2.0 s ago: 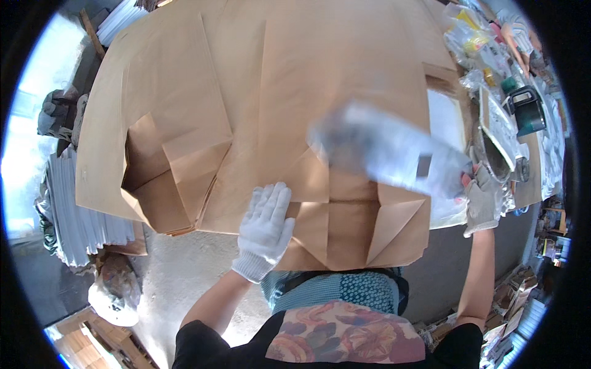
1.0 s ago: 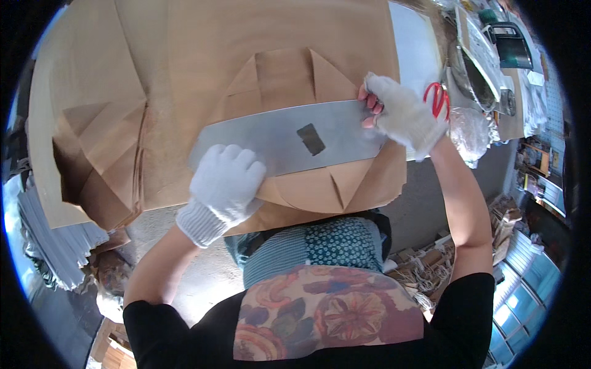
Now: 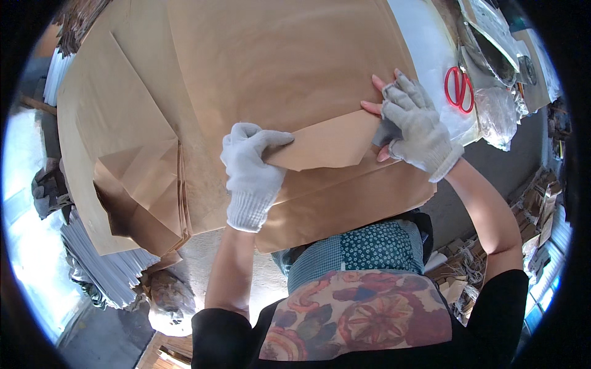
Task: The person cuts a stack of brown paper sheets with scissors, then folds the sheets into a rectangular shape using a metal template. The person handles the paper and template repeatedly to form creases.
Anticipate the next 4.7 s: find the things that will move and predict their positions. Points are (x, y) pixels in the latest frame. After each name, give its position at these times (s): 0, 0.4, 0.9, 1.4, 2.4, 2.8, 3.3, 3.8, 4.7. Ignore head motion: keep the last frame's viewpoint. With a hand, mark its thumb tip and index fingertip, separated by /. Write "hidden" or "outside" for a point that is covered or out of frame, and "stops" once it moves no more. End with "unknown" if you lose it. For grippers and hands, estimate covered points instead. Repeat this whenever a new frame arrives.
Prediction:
flat metal template: (380, 136) (318, 154) (321, 149) (312, 146) (317, 28) stops
brown paper bag sheet: (291, 78) (294, 82) (291, 57) (261, 26) (98, 142) (123, 135) stops
brown paper bag sheet: hidden hidden hidden hidden (282, 80) (282, 80) (294, 84) (291, 70) (291, 72)
left hand: (274, 157)/(285, 138) (309, 180)/(312, 160) (295, 149)/(287, 126) (214, 189)/(232, 179) (90, 228)/(102, 226) (117, 225)/(114, 231) (238, 209)/(246, 199) (231, 166)/(230, 183) (287, 139)/(266, 122)
right hand: (385, 150)/(370, 101) (348, 144)/(333, 120) (316, 137)/(305, 113) (394, 142)/(396, 99) (434, 63)/(433, 41) (429, 185)/(417, 156) (439, 189)/(437, 178) (440, 76)/(436, 69) (407, 84)/(412, 76)

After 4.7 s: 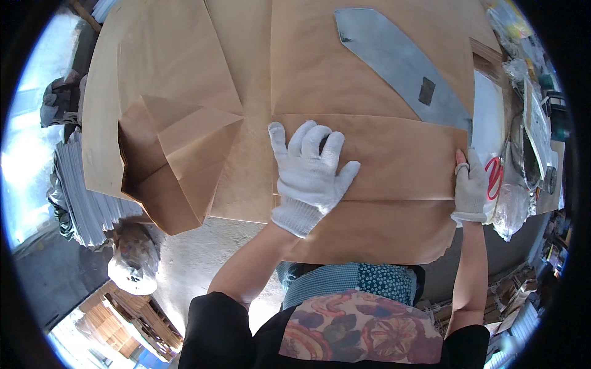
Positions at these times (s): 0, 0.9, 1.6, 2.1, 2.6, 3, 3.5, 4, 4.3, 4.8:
flat metal template: (406, 72) (406, 72) (406, 72) (406, 72) (406, 72) (406, 72) (406, 72) (406, 72) (406, 72) (417, 135)
brown paper bag sheet: (368, 101) (395, 68) (415, 130) (393, 106) (388, 110) (378, 107) (370, 119) (376, 117) (380, 95) (382, 81)
left hand: (347, 165)/(340, 143) (370, 164)/(393, 138) (379, 277)/(374, 274) (399, 205)/(408, 176) (407, 149)/(385, 143) (407, 147)/(388, 136) (318, 179)/(308, 134) (357, 170)/(349, 126) (372, 160)/(362, 114) (313, 210)/(306, 178)
right hand: (457, 158)/(463, 153) (462, 165)/(471, 158) (433, 226)/(443, 214) (459, 204)/(458, 193) (415, 216)/(429, 190) (404, 216)/(413, 183) (387, 163)/(394, 121) (365, 268)/(353, 260) (401, 164)/(404, 149) (497, 170)/(497, 160)

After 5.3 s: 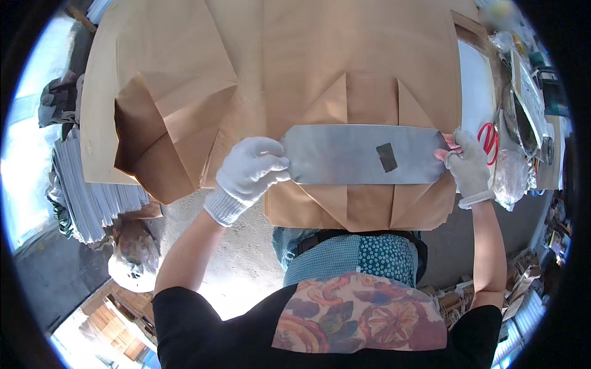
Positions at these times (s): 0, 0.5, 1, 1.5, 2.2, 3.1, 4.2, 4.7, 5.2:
flat metal template: (366, 155) (360, 152) (364, 136) (418, 152) (436, 153) (363, 141) (382, 62) stops
brown paper bag sheet: (362, 83) (362, 94) (364, 96) (359, 80) (360, 89) (357, 33) (164, 66) stops
brown paper bag sheet: hidden hidden hidden hidden hidden hidden (363, 84) (364, 86) (360, 62)
left hand: (285, 176)/(289, 163) (320, 194)/(326, 180) (325, 178)/(323, 144) (332, 140)/(337, 123) (338, 147)/(334, 117) (268, 136)/(297, 139) (117, 151)/(102, 148) (257, 175)/(274, 165) (275, 124)/(268, 141)
right hand: (441, 152)/(446, 142) (433, 148)/(431, 130) (420, 181)/(426, 152) (417, 170)/(418, 118) (372, 147)/(367, 123) (432, 175)/(447, 136) (446, 223)/(444, 203) (453, 220)/(453, 214) (473, 118)/(465, 122)

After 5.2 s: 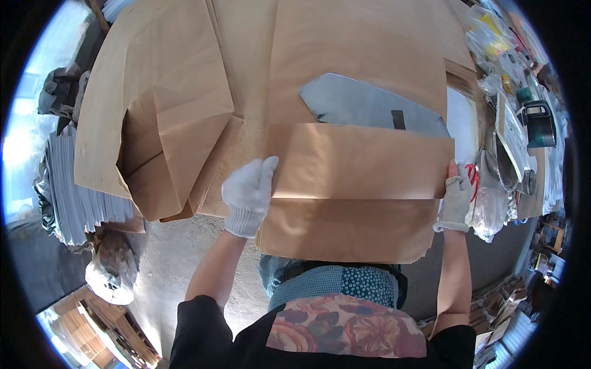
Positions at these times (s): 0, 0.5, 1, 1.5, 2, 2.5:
brown paper bag sheet: (356, 106) (351, 112) (350, 105) (363, 85) (347, 132) (343, 123)
left hand: (274, 162)/(266, 177) (324, 165)/(322, 141) (321, 148)/(312, 141) (347, 168)/(370, 147) (356, 272)/(349, 264) (387, 200)/(392, 183)
right hand: (455, 162)/(447, 165) (436, 159)/(436, 166) (369, 155)/(376, 135) (430, 166)/(437, 159) (411, 205)/(423, 191) (433, 206)/(431, 196)

